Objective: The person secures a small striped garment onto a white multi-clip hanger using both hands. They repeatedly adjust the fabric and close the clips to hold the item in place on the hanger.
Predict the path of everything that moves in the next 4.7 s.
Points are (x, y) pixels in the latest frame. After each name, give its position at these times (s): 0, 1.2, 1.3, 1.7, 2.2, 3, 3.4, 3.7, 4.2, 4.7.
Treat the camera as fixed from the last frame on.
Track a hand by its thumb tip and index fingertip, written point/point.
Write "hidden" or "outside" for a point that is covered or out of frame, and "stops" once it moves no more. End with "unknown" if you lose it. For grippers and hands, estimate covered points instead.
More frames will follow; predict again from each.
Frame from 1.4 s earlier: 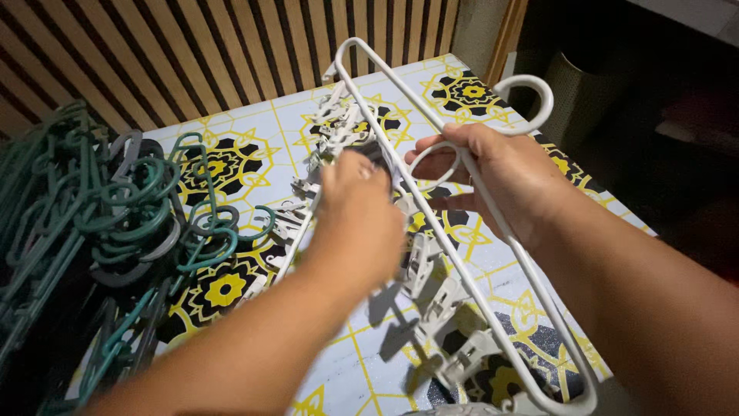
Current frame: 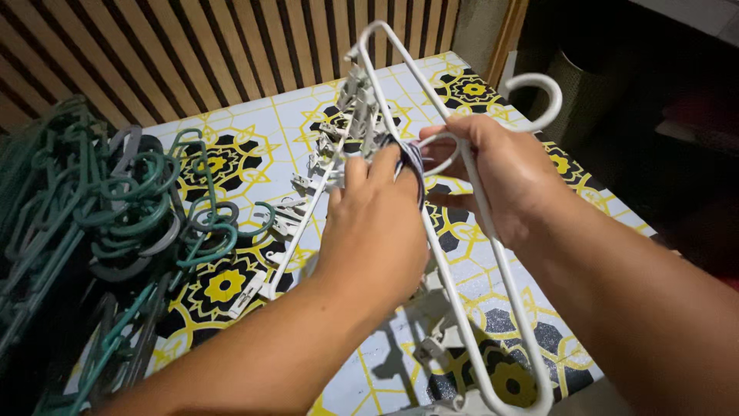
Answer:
white multi-clip hanger: (436, 185) (419, 185) (419, 187) (415, 188) (414, 187) (416, 192) (418, 191) (417, 181) (438, 165) (452, 134)
navy and white striped garment: (406, 162) (369, 173) (378, 173) (378, 177) (379, 158) (381, 155) (383, 158) (371, 179) (410, 180) (423, 170)
left hand: (401, 223)/(405, 189) (376, 178)/(367, 158) (374, 179)/(366, 162) (375, 190)/(367, 170) (387, 201)/(371, 180) (383, 205)/(375, 182) (381, 202)/(377, 180) (351, 159)/(351, 134) (402, 225)/(399, 201) (413, 220)/(423, 182)
right hand: (453, 123)/(423, 138) (445, 136)/(419, 151) (444, 138)/(418, 155) (441, 139)/(416, 156) (440, 137)/(412, 151) (438, 139)/(410, 153) (442, 141)/(414, 157) (448, 131)/(417, 147) (471, 116)/(442, 130) (497, 93)/(468, 102)

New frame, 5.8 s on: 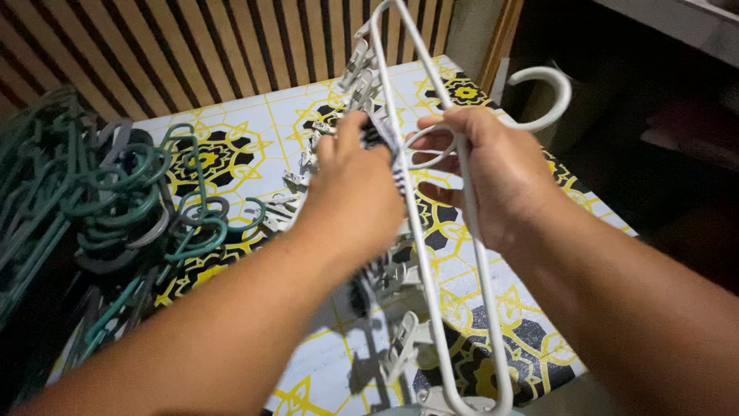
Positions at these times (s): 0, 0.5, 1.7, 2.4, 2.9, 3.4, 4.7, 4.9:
white multi-clip hanger: (418, 164) (427, 176) (385, 132) (410, 121) (404, 116) (441, 106) (431, 110) (440, 105)
navy and white striped garment: (390, 173) (380, 225) (350, 182) (400, 173) (399, 166) (433, 188) (431, 204) (422, 195)
left hand: (385, 198)/(384, 163) (380, 182)/(384, 157) (336, 125)/(360, 131) (413, 206)/(405, 170) (398, 207)/(396, 176) (427, 228)/(436, 202) (403, 250)/(440, 205) (399, 241)/(428, 185)
right hand: (454, 116)/(430, 131) (456, 119)/(423, 135) (431, 181)/(411, 166) (440, 159)/(429, 145) (439, 155)/(430, 143) (451, 148)/(452, 132) (457, 147)/(448, 136) (457, 146)/(454, 132)

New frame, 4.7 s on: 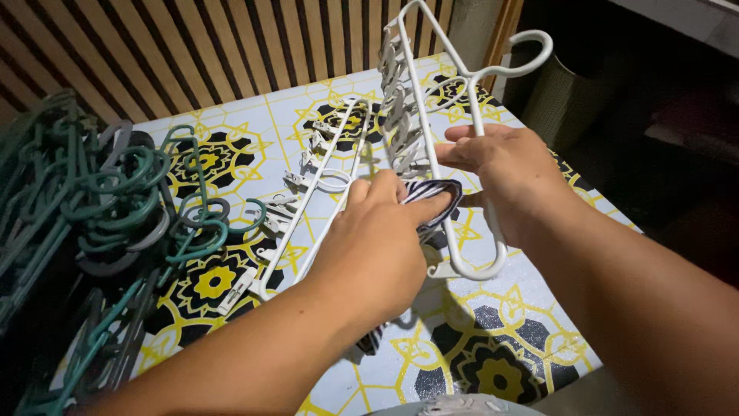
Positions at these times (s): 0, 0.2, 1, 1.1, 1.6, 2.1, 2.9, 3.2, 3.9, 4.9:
white multi-clip hanger: (432, 111) (441, 106) (439, 107) (435, 109) (455, 94) (462, 94) (523, 62) (511, 65) (433, 84) (394, 132)
navy and white striped garment: (432, 206) (423, 196) (418, 186) (414, 178) (432, 198) (436, 202) (451, 212) (448, 201) (405, 248) (381, 184)
left hand: (404, 251)/(441, 206) (400, 242)/(429, 186) (410, 236)/(419, 180) (404, 213)/(421, 168) (422, 244)/(437, 208) (418, 246)/(437, 206) (418, 266)/(450, 220) (413, 244)/(448, 197) (389, 242)/(402, 193) (379, 228)/(388, 182)
right hand: (458, 148)/(449, 137) (458, 147)/(455, 133) (459, 147)/(451, 133) (459, 147)/(453, 133) (471, 132)/(466, 118) (471, 132)/(469, 118) (530, 102)/(530, 84) (507, 106)/(505, 90) (442, 130)/(443, 111) (417, 176)/(407, 158)

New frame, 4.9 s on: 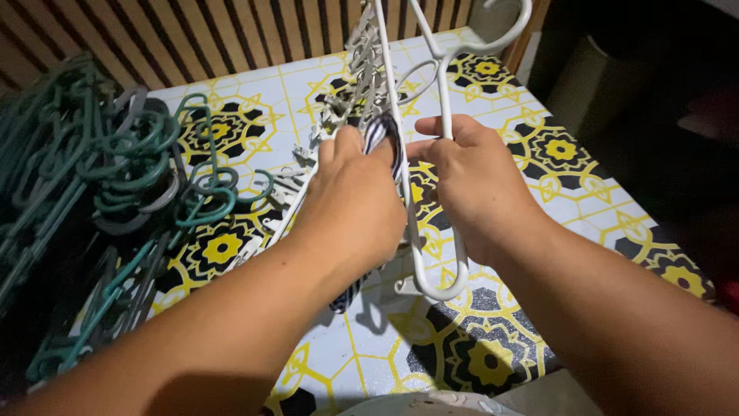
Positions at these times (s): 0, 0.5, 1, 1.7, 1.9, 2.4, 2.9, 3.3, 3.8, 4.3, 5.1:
white multi-clip hanger: (404, 102) (404, 109) (409, 115) (391, 135) (404, 169) (421, 182) (387, 182) (397, 185) (391, 181) (384, 187) (424, 164)
navy and white striped garment: (388, 156) (374, 231) (362, 193) (356, 200) (364, 212) (379, 212) (350, 202) (357, 208) (353, 204) (335, 187) (381, 201)
left hand: (384, 200)/(396, 154) (391, 196)/(393, 164) (349, 145)/(358, 124) (353, 147)/(350, 138) (360, 150)/(368, 132) (377, 185)/(382, 162) (346, 156)/(344, 136) (358, 176)/(354, 161) (345, 156)/(345, 140) (326, 126)/(319, 105) (379, 210)/(384, 184)
right hand: (425, 149)/(417, 130) (430, 161)/(418, 141) (432, 165)/(422, 145) (425, 190)/(410, 174) (426, 165)/(422, 174) (444, 146)/(420, 177) (411, 131)/(390, 173) (412, 137)/(395, 176) (398, 135)/(383, 173) (397, 145)/(380, 184) (434, 119)/(413, 155)

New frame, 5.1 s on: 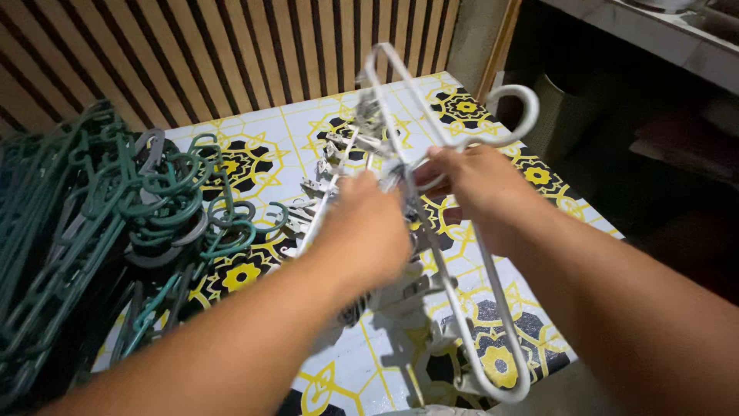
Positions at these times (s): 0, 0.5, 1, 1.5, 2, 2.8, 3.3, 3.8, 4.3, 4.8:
white multi-clip hanger: (425, 191) (454, 183) (455, 186) (441, 196) (425, 210) (431, 205) (444, 211) (433, 219) (436, 220) (437, 208)
navy and white striped garment: (387, 225) (363, 221) (343, 235) (365, 237) (374, 257) (374, 274) (361, 257) (386, 254) (402, 260) (382, 268)
left hand: (386, 234)/(388, 210) (348, 188)/(362, 169) (339, 191)/(351, 199) (382, 162)/(395, 189) (391, 166)/(412, 196) (426, 205)/(427, 216) (388, 181)/(399, 207) (392, 187)/(409, 194) (412, 209)/(414, 216) (406, 210)/(403, 227)
right hand: (432, 151)/(414, 183) (480, 146)/(454, 170) (481, 151)/(448, 173) (463, 158)/(431, 184) (447, 177)/(433, 226) (407, 170)/(410, 194) (419, 178)/(425, 200) (410, 192)/(417, 212) (413, 198)/(420, 222) (408, 168)/(419, 196)

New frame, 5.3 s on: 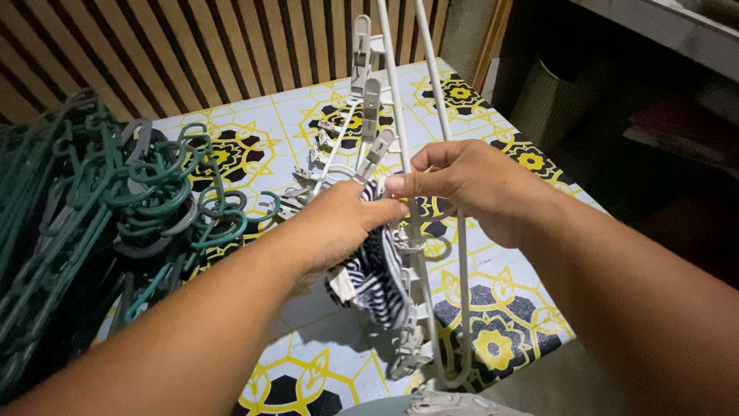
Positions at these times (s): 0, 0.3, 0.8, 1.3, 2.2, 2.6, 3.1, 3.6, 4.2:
white multi-clip hanger: (418, 208) (424, 197) (437, 195) (434, 197) (424, 209) (438, 197) (411, 198) (413, 206) (443, 198)
navy and white striped garment: (376, 263) (371, 260) (399, 233) (399, 236) (370, 253) (362, 262) (373, 237) (372, 254) (355, 248)
left hand: (402, 210)/(392, 219) (381, 223)/(382, 220) (364, 166)/(390, 181) (402, 202)/(396, 174) (372, 184)/(380, 200) (374, 200)/(378, 207) (397, 201)/(373, 175) (388, 182)/(385, 203) (364, 190)/(360, 182)
right hand: (391, 182)/(407, 188) (401, 164)/(420, 176) (412, 154)/(433, 171) (413, 155)/(425, 168) (392, 175)/(411, 190) (411, 162)/(420, 165) (402, 154)/(404, 163) (384, 160)/(403, 180) (416, 157)/(429, 173)

